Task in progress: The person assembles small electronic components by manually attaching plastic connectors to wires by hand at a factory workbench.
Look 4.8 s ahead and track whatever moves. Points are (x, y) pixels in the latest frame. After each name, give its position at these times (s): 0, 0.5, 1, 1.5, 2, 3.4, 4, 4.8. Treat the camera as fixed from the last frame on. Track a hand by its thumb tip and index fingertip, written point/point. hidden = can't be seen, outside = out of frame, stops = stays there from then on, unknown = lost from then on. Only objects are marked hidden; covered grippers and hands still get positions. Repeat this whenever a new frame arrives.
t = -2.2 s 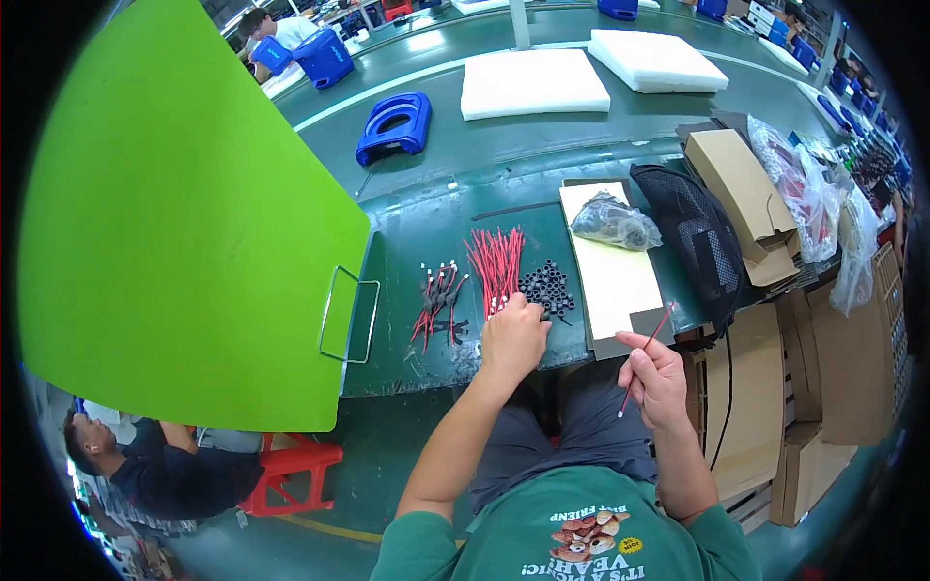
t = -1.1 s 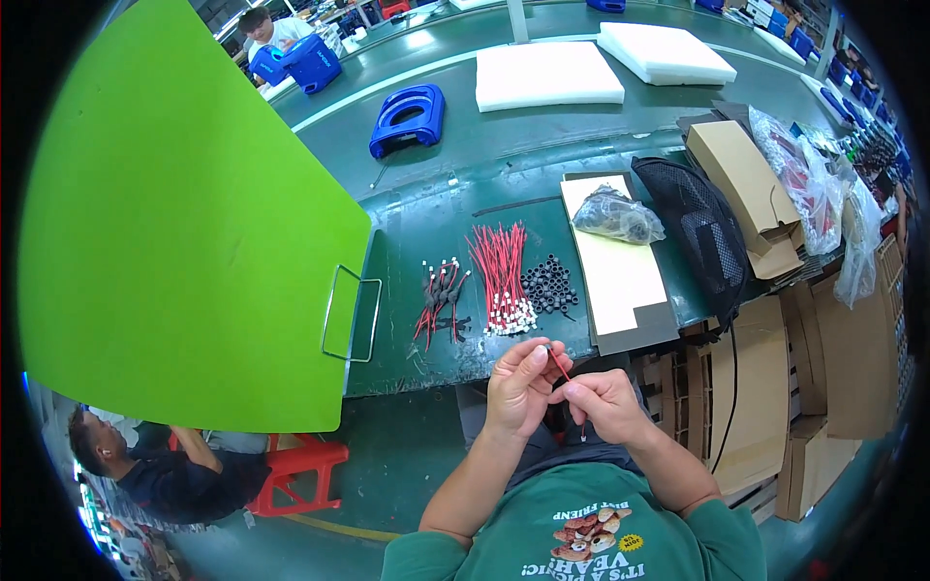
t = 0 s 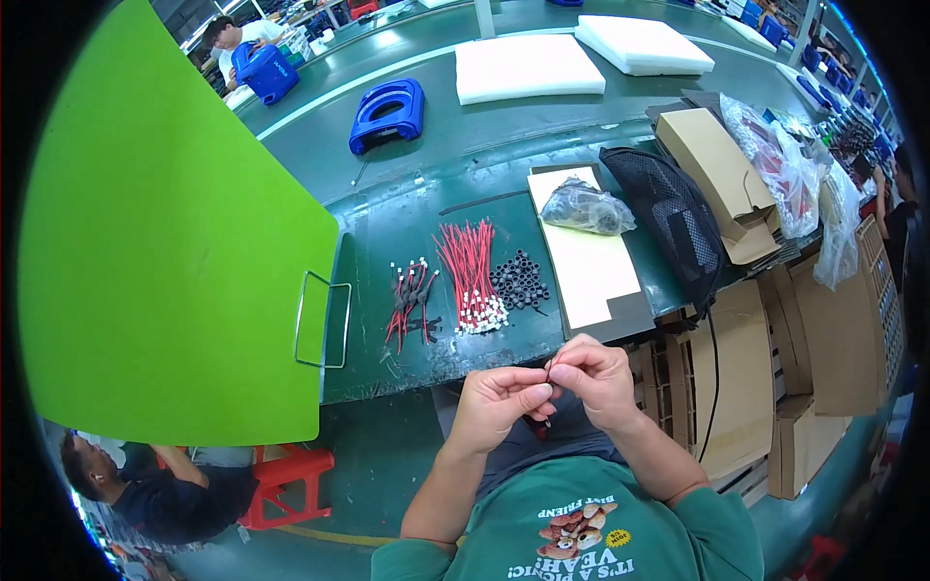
small black ferrite ring: (548, 378) (553, 390) (552, 393) (535, 381) (535, 377) (540, 371) (545, 368) (559, 397)
left hand: (542, 386)/(549, 373) (543, 389)/(555, 384) (539, 387)/(548, 383) (519, 377)/(527, 376) (518, 376)/(525, 373) (524, 367)/(528, 365) (530, 374)/(539, 363) (559, 398)/(566, 398)
right hand: (556, 370)/(551, 363) (567, 356)/(558, 324) (593, 332)/(582, 322) (577, 377)/(567, 370) (562, 386)/(563, 380) (557, 385)/(565, 383) (555, 385)/(557, 369) (563, 347)/(560, 358)

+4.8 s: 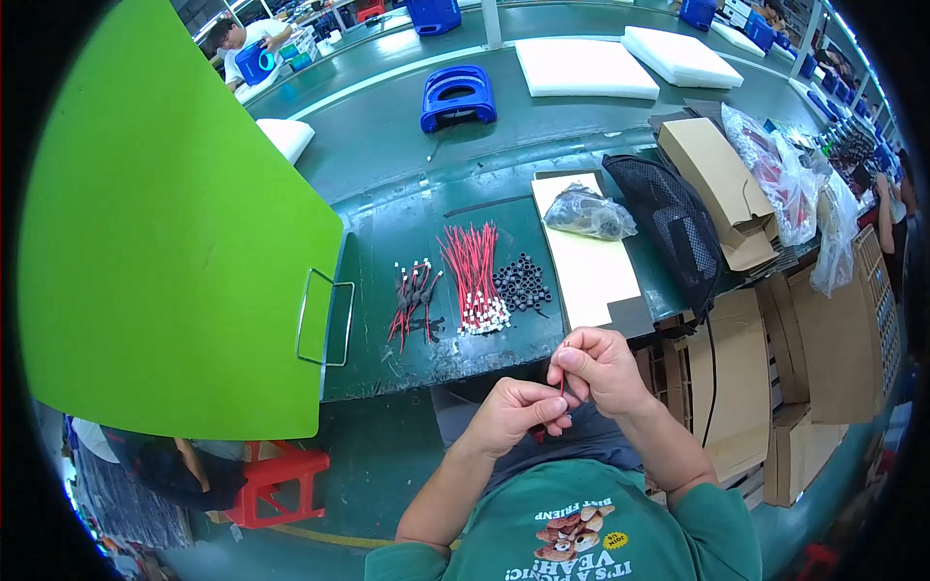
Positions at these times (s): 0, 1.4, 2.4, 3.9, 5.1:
red wire with white connector: (562, 386) (518, 371) (520, 364) (552, 387) (581, 310)
small black ferrite ring: (561, 397) hidden (525, 370) (544, 384) (582, 310)
left hand: (561, 398)/(568, 398) (548, 363)/(552, 344) (504, 353)/(536, 335) (548, 391)/(549, 380) (583, 312)/(592, 319)
right hand: (566, 346)/(563, 357) (584, 372)/(549, 352) (728, 538)/(752, 520) (581, 361)/(580, 354) (625, 295)/(624, 283)

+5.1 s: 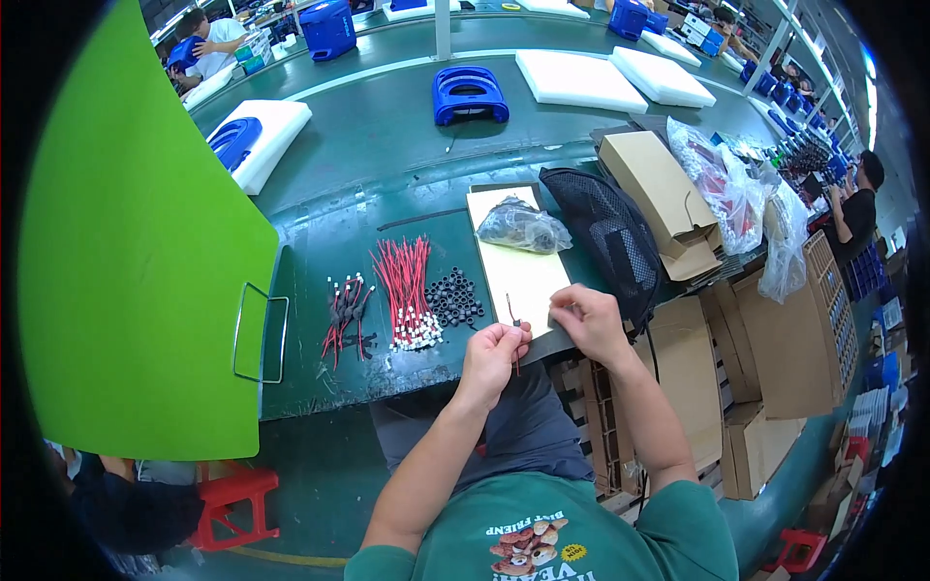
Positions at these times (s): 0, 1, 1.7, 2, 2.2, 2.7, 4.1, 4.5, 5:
red wire with white connector: (516, 324) hidden (522, 371) (523, 374) (514, 371) (503, 368) (511, 361) (509, 363) (512, 377)
small black ferrite ring: (517, 324) hidden hidden hidden (513, 373) hidden hidden hidden hidden
dark foam tape strip: (568, 309) (529, 375) (537, 395) (527, 384) (517, 382) (513, 381) (511, 367) (509, 373) (506, 383)
left hand: (518, 327)/(528, 333) (514, 370)/(515, 358) (515, 391)/(519, 380) (512, 398)/(520, 380) (516, 391)/(519, 377) (506, 378)/(508, 366) (502, 366)/(507, 357) (489, 368)/(504, 373) (491, 372)/(503, 382)
right hand: (562, 309)/(560, 296) (537, 358)/(525, 323) (531, 368)/(523, 324) (526, 370)/(518, 342) (523, 366)/(520, 340) (532, 379)/(531, 354) (523, 374)/(525, 335) (517, 377)/(521, 337) (514, 384)/(514, 374)

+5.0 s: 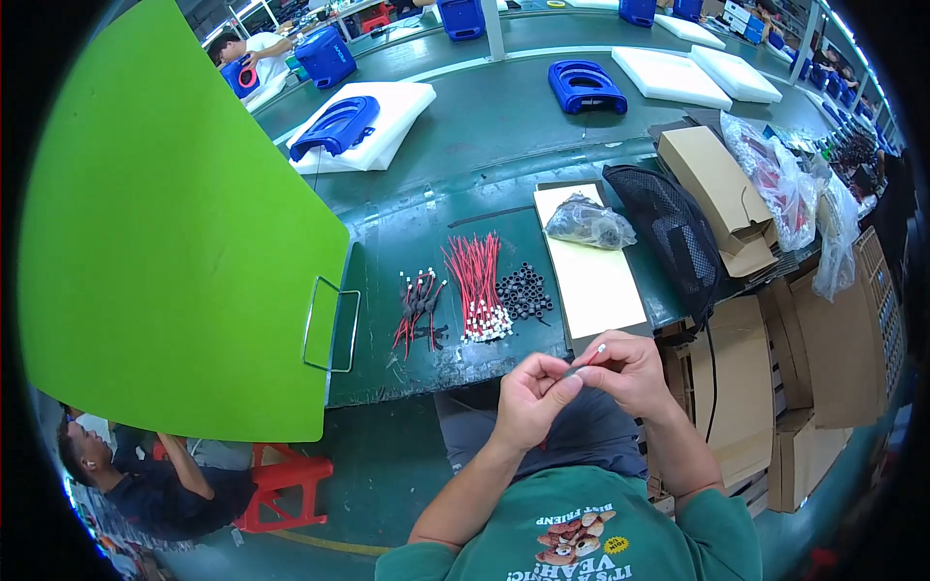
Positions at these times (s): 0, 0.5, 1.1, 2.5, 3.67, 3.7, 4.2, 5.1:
red wire with white connector: (578, 367) (572, 365) (418, 310) hidden hidden hidden hidden hidden
dark foam tape strip: (574, 372) (570, 375) (420, 312) hidden hidden hidden hidden hidden
red wire with white connector: hidden hidden hidden (549, 351) (596, 352) (597, 353) (549, 377) (561, 400)
small black ferrite ring: hidden hidden hidden hidden hidden hidden (535, 350) (562, 387)
left hand: (559, 363)/(570, 373) (570, 385)/(584, 397) (431, 318)/(422, 322) (526, 398)/(525, 387) (550, 310)/(547, 311) (548, 314)/(547, 315) (520, 350)/(525, 344) (550, 386)/(560, 381)
right hand: (581, 374)/(581, 365) (566, 364)/(578, 375) (513, 345)/(514, 341) (554, 336)/(538, 326) (598, 351)/(589, 351) (598, 353)/(589, 354) (554, 385)/(550, 388) (569, 374)/(561, 372)

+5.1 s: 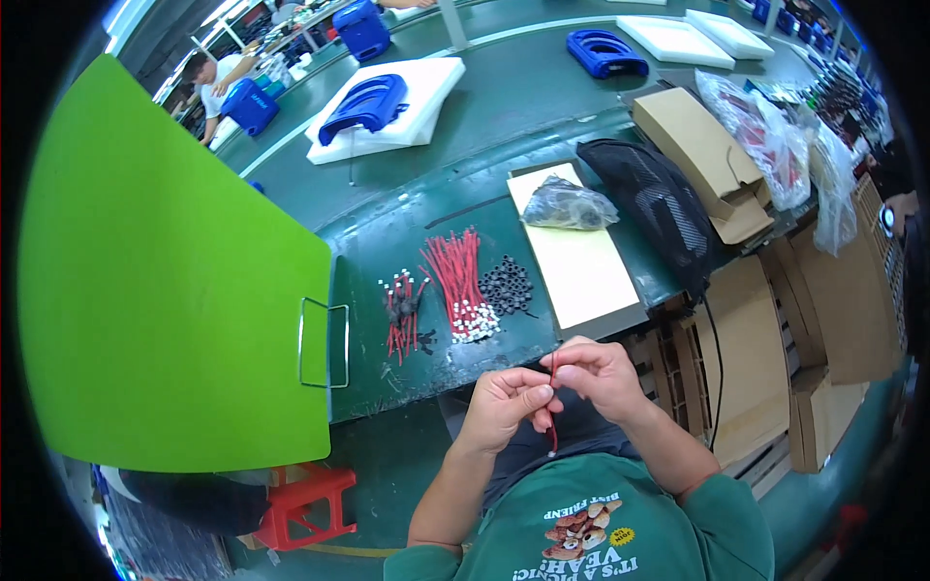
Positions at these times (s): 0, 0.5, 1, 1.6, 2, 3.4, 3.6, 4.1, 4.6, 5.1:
red wire with white connector: (552, 395) (547, 369) (547, 367) (547, 394) (551, 389) (548, 375) (545, 377) (563, 376) (571, 392) (570, 360)
small black ferrite ring: (552, 382) (549, 376) (551, 384) (542, 385) (542, 383) (544, 372) (547, 377) (563, 393) (574, 398) (559, 362)
left hand: (540, 382)/(550, 376) (546, 377)/(549, 372) (546, 383)/(556, 378) (526, 378)/(537, 378) (530, 376)/(538, 377) (536, 375)/(548, 364) (541, 380)/(553, 370) (554, 395)/(565, 389) (571, 399)/(581, 397) (565, 383)/(567, 368)
right hand: (558, 369)/(549, 367) (563, 368)/(563, 370) (578, 340)/(571, 352) (578, 384)/(571, 382) (573, 393)/(582, 388) (560, 391)/(558, 373) (557, 393)/(556, 365) (565, 337)/(564, 348) (575, 352)/(572, 364) (604, 344)/(597, 350)

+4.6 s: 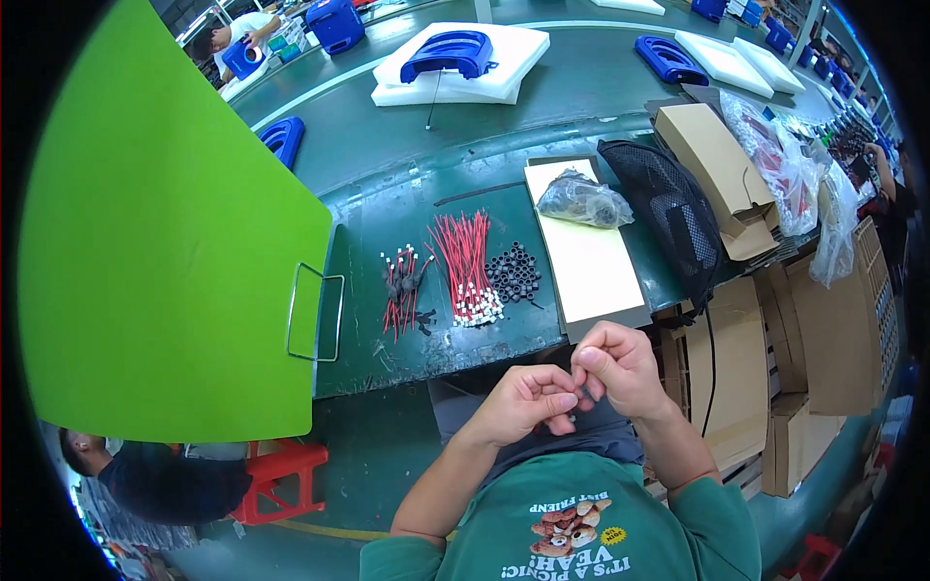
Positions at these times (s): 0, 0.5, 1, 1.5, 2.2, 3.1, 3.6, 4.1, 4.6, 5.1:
red wire with white connector: (575, 386) (579, 354) (554, 317) (571, 284) (569, 283) (571, 337) (571, 351) (570, 359) (570, 357) (557, 354)
small black ferrite ring: (575, 394) (567, 354) (553, 314) (569, 284) (567, 282) (568, 338) (568, 344) (568, 351) (568, 359) hidden
dark foam tape strip: (583, 328) (583, 328) (583, 328) (581, 326) (587, 333) (606, 370) (574, 361) (577, 365) (575, 367) (564, 362)
left hand: (574, 394)/(583, 392) (568, 377)/(570, 362) (554, 320)/(558, 324) (570, 291)/(568, 291) (570, 291)/(568, 293) (562, 346)/(563, 342) (561, 371)/(562, 367) (542, 374)/(543, 359) (570, 368)/(565, 348) (562, 363)/(559, 345)
right hand: (586, 346)/(580, 358) (614, 341)/(606, 346) (584, 352)/(584, 336) (582, 339)/(579, 330) (589, 354)/(584, 349) (616, 349)/(613, 311) (584, 351)/(592, 307) (598, 334)/(594, 330) (586, 345)/(582, 334) (582, 357)/(580, 349)

